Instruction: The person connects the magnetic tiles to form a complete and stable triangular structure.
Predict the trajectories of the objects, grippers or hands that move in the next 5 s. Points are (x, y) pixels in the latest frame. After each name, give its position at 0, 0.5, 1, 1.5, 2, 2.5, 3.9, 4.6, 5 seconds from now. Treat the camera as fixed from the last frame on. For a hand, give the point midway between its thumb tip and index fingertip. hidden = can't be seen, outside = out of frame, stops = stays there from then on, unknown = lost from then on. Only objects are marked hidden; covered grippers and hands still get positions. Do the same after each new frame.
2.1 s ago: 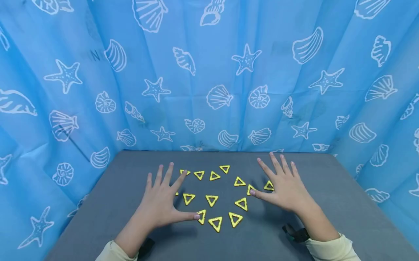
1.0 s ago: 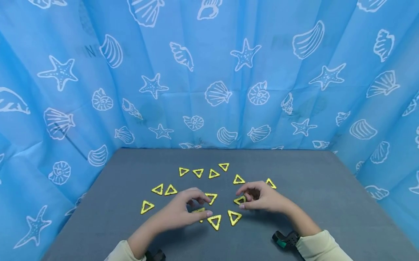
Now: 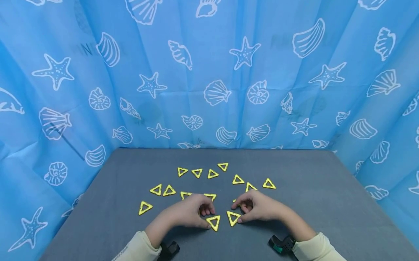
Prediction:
yellow and red triangular magnetic tile: (233, 217) (232, 218) (227, 217) (224, 218) (223, 217) stops
yellow and red triangular magnetic tile: hidden hidden hidden hidden hidden hidden (193, 214) (199, 213) (203, 214)
left hand: (217, 221) (216, 223) (217, 223) (216, 222) (217, 222) (216, 223) (199, 216) (205, 214) (209, 215)
right hand: (239, 216) (239, 218) (234, 219) (230, 218) (228, 215) (228, 215) (230, 211) stops

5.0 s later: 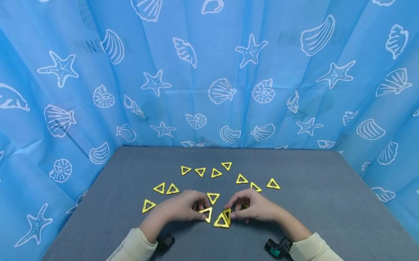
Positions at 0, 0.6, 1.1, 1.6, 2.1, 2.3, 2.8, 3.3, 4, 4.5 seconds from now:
yellow and red triangular magnetic tile: (227, 215) (226, 215) (225, 215) (225, 216) (224, 216) (224, 217) (224, 218) (222, 216) (218, 215) (218, 214)
yellow and red triangular magnetic tile: (207, 214) (212, 215) (214, 215) (217, 216) (218, 216) (218, 217) (218, 217) (216, 219) stops
yellow and red triangular magnetic tile: hidden hidden hidden hidden hidden hidden (241, 200) (244, 202) (244, 205) (238, 211)
left hand: (212, 214) (217, 213) (220, 209) (221, 215) (222, 216) (222, 217) (224, 217) (222, 218) (217, 218) (216, 220)
right hand: (233, 211) (233, 211) (232, 211) (232, 213) (231, 213) (231, 213) (238, 203) (249, 199) (249, 204) (244, 210)

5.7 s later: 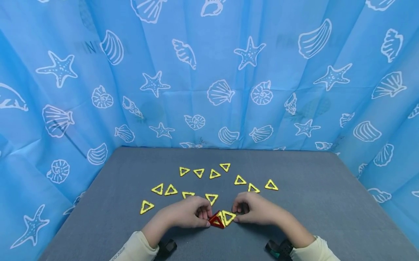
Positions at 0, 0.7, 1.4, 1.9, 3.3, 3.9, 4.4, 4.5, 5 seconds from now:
left hand: (214, 222) (214, 223) (215, 224) (215, 224) (214, 207) (220, 193) (216, 198) (217, 199) (217, 202)
right hand: (237, 217) (237, 214) (230, 216) (229, 216) (252, 188) (253, 185) (255, 191) stops

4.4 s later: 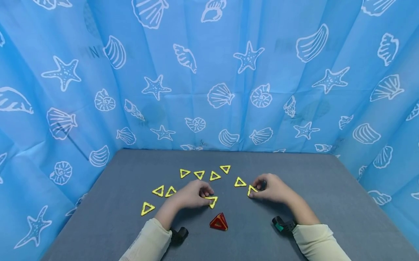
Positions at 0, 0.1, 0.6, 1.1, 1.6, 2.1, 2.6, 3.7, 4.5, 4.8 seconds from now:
yellow and red triangular magnetic tile: (252, 191) (252, 191) (250, 194) (239, 198) (225, 200) (221, 200) (219, 198) (215, 198) stops
right hand: (255, 192) (255, 193) (254, 195) (243, 199) (228, 202) (228, 201) (226, 199) (222, 198) (228, 192) (236, 186)

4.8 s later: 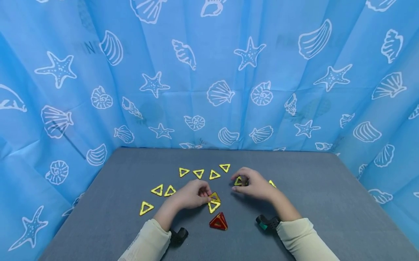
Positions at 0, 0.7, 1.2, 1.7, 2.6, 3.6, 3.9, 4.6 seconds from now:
yellow and red triangular magnetic tile: (239, 181) (240, 184) (232, 193) (229, 199) (227, 201) (224, 198) stops
right hand: (236, 185) (242, 184) (235, 193) (233, 198) (233, 202) (229, 198) (226, 198) (225, 200)

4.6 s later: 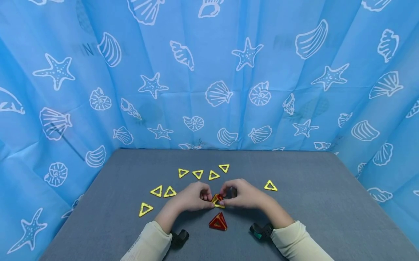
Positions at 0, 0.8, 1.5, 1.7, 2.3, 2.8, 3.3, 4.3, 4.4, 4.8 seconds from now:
yellow and red triangular magnetic tile: (270, 186) (270, 186) (270, 186) (270, 186) (270, 186) (274, 188) (269, 190) (253, 192) (248, 193) (236, 198)
right hand: (225, 200) (224, 198) (237, 187) (247, 182) (268, 182) (278, 187) (274, 190) (259, 194) (255, 195) (243, 199)

